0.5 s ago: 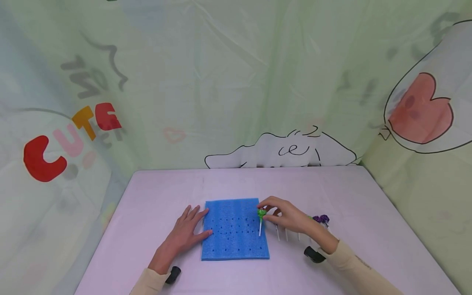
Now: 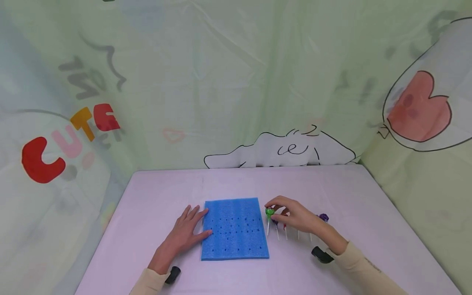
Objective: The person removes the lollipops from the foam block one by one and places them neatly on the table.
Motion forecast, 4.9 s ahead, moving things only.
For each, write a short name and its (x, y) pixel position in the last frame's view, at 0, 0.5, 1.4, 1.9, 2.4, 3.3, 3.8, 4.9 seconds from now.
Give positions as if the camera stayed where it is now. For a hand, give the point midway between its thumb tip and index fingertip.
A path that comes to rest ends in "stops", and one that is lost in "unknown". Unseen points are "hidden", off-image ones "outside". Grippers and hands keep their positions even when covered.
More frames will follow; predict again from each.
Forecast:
green lollipop: (270, 215) (277, 215) (288, 217) (296, 217) (305, 217) (322, 217) (331, 218) (340, 218)
right hand: (279, 212) (286, 212) (297, 213) (306, 214) (314, 214) (330, 214) (339, 214) (347, 216)

